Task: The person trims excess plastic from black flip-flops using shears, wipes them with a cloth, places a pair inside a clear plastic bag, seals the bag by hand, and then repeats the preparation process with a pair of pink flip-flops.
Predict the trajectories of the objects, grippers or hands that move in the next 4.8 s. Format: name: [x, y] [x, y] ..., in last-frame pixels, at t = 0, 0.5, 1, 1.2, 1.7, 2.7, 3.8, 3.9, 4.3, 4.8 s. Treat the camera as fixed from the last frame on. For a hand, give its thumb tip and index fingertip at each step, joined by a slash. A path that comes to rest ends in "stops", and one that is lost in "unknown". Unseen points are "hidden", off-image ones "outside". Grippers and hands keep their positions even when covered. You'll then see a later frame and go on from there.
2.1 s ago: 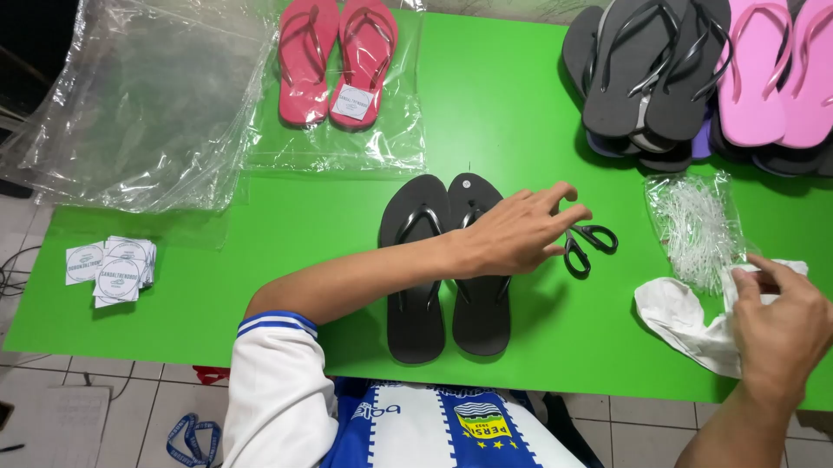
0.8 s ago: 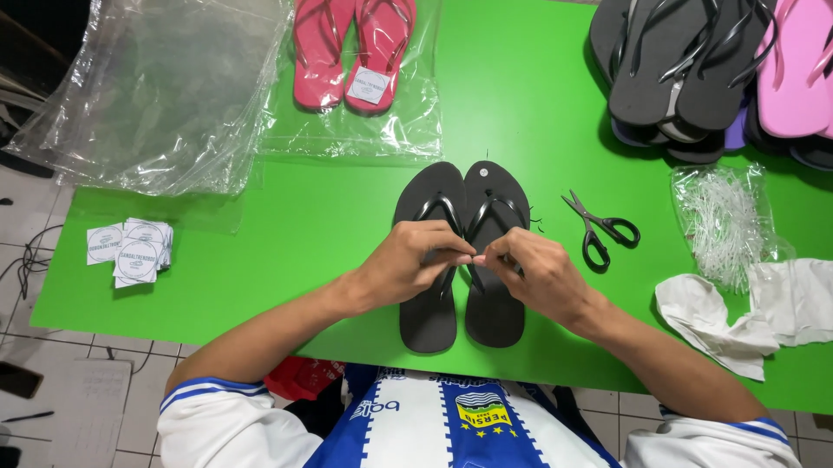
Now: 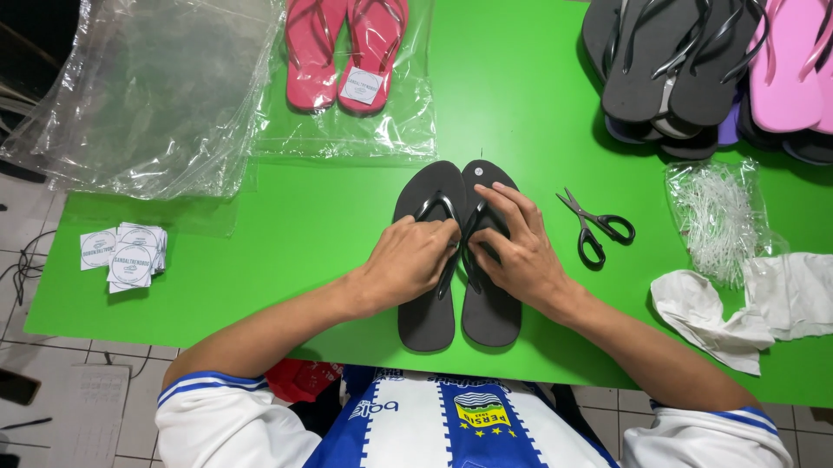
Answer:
black scissors: [591, 224] [591, 224] [591, 224] [591, 224] [590, 222] [600, 205] [641, 193] [640, 194] [652, 202] [603, 227]
thin white plastic loop tie: hidden hidden [474, 233] [472, 235] hidden hidden hidden hidden hidden [573, 216]
left hand: [449, 247]/[453, 241] [445, 244]/[449, 233] [455, 223]/[459, 219] [463, 212]/[469, 204] [467, 213]/[474, 192] [508, 212]/[510, 200] [554, 155]/[554, 154] [561, 157]/[559, 154] [578, 160]/[576, 159] [579, 209]/[578, 199]
right hand: [470, 238]/[474, 237] [467, 240]/[475, 236] [495, 235]/[499, 233] [494, 238]/[500, 233] [601, 246]/[613, 229] [603, 223]/[603, 188] [616, 191]/[649, 175] [614, 192]/[646, 176] [618, 201]/[658, 188] [571, 229]/[606, 211]

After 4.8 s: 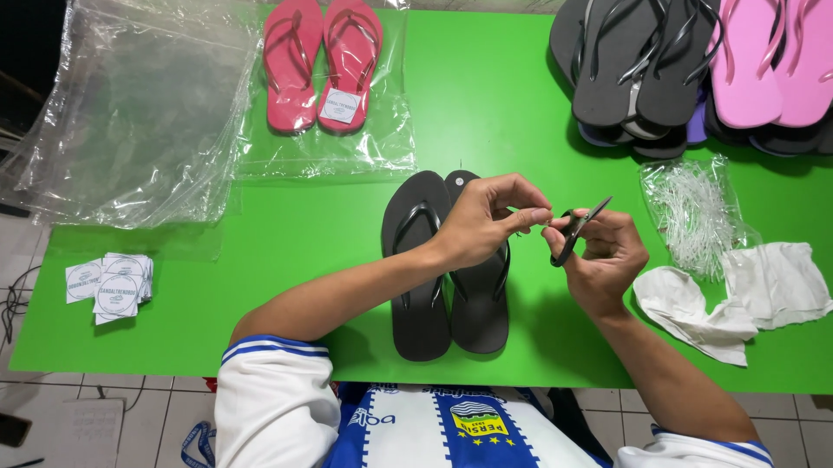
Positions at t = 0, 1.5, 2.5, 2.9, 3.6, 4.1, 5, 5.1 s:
black scissors: [575, 230] [558, 238] stops
thin white plastic loop tie: [547, 221] [545, 153] [572, 179] [566, 181] [569, 173] [558, 163] [538, 147] [533, 146]
left hand: [551, 214]/[550, 204] [540, 205]/[544, 206] stops
right hand: [548, 234]/[580, 214] [537, 245]/[573, 214] [540, 243]/[551, 223] stops

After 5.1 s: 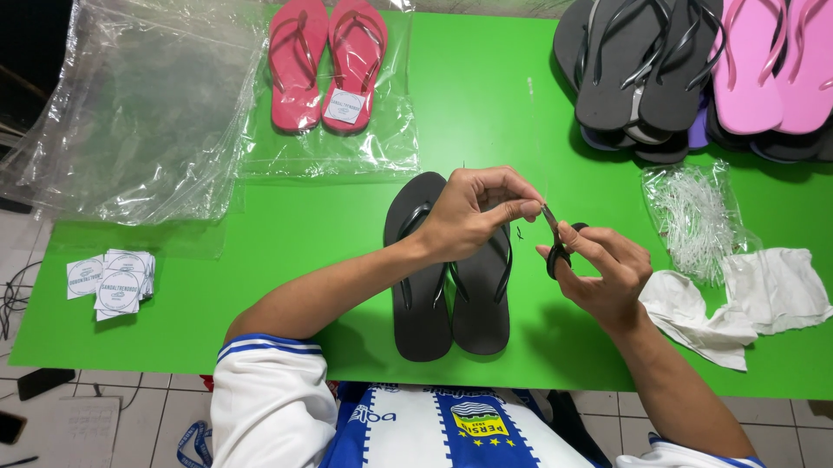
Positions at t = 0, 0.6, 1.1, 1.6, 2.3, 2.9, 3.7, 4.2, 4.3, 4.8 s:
thin white plastic loop tie: [538, 148] [527, 134] hidden hidden [519, 214] [502, 224] [490, 226] [509, 257] [506, 254] [494, 224]
left hand: [541, 208]/[545, 201] [537, 194]/[538, 190] [528, 192]/[536, 173] [531, 212]/[532, 200] [536, 213]/[535, 204] [537, 210]/[538, 201] [532, 209]/[534, 207] [522, 201]/[534, 212] [521, 200]/[532, 211] [525, 201]/[534, 203]
right hand: [549, 241]/[559, 224] [550, 239]/[562, 219] [544, 246]/[558, 226] [544, 247]/[556, 229] [537, 250]/[549, 230] [536, 249]/[551, 229] [536, 251]/[548, 229] [531, 253]/[542, 231] [530, 253]/[541, 232] [536, 250]/[547, 227]

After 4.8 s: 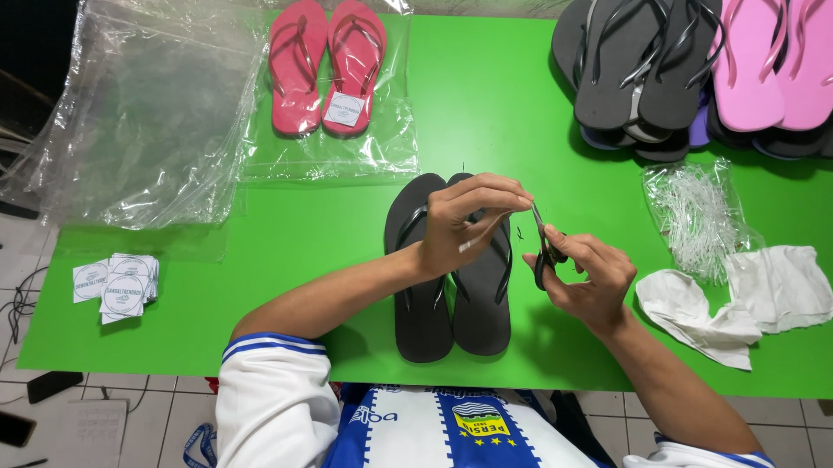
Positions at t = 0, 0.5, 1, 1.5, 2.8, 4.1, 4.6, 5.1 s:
black scissors: [543, 242] [555, 234] [563, 235] [558, 236] [558, 239] [581, 213] [586, 233] [575, 228]
thin white plastic loop tie: [492, 225] [532, 164] [530, 146] [529, 148] [532, 149] hidden [421, 244] [422, 258]
left hand: [523, 201]/[531, 204] [529, 205]/[532, 196] [532, 207]/[533, 193] [531, 208]/[531, 194] [533, 212]/[534, 195] [506, 183]/[514, 173] [375, 264]/[390, 250] [383, 280]/[378, 279]
right hand: [535, 251]/[545, 227] [557, 237]/[554, 222] [561, 238]/[557, 223] [560, 238]/[556, 224] [556, 243]/[554, 225] [576, 231]/[584, 195] [591, 255]/[595, 228] [557, 249]/[562, 220]

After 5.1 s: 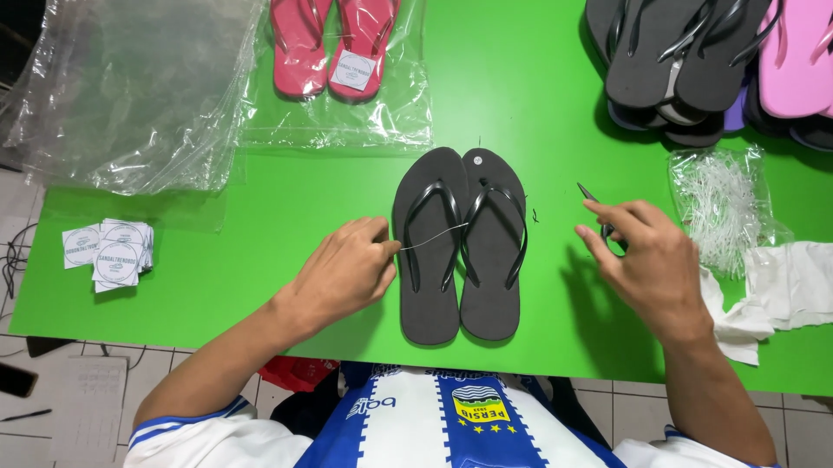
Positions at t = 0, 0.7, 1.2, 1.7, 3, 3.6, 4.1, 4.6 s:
thin white plastic loop tie: [433, 238] [454, 236] [473, 226] [477, 222] [474, 226] [471, 229] [476, 224] [478, 220]
left hand: [391, 260]/[386, 258] [411, 233]/[416, 232] [459, 223]/[465, 215] [476, 215]/[476, 202] [475, 226]/[470, 217] [474, 228]/[461, 218] [477, 226]/[478, 218] [474, 224]/[476, 218]
right hand: [579, 237]/[586, 207] [500, 241]/[498, 221] [489, 227]/[491, 228] [484, 226]/[496, 208] [482, 225]/[479, 223] [479, 227]/[474, 223] [483, 221]/[483, 219] [486, 221]/[485, 219]

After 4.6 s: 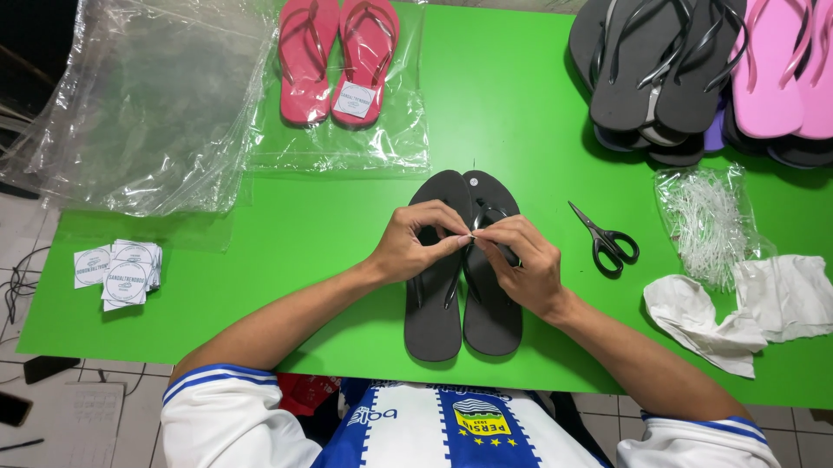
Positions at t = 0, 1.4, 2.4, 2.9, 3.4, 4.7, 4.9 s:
black flip-flop: [433, 269] [433, 269] [431, 271] [307, 271] stops
black flip-flop with round sticker: [493, 264] [493, 264] [495, 263] [376, 287] [364, 287] [366, 285] [357, 285]
black scissors: [603, 239] [603, 239] [603, 239] [603, 239] [596, 241] [620, 230] [620, 230]
thin white plastic loop tie: [472, 237] [470, 245] [469, 279] [340, 295] [335, 299] hidden hidden
crumpled white cloth: [698, 326] [698, 326] [698, 326] [698, 326] [698, 326] [567, 333] [494, 345]
left hand: [468, 240]/[469, 234] [465, 246]/[469, 246] [419, 239]/[437, 205] [295, 241]/[308, 229] [315, 240]/[304, 217] [345, 256]/[312, 248] [322, 257]/[316, 255]
right hand: [479, 237]/[478, 235] [473, 242]/[475, 242] [510, 230]/[502, 199] [390, 260]/[383, 229] [594, 264]/[598, 233] [579, 363]/[555, 336] [500, 367]/[474, 348]

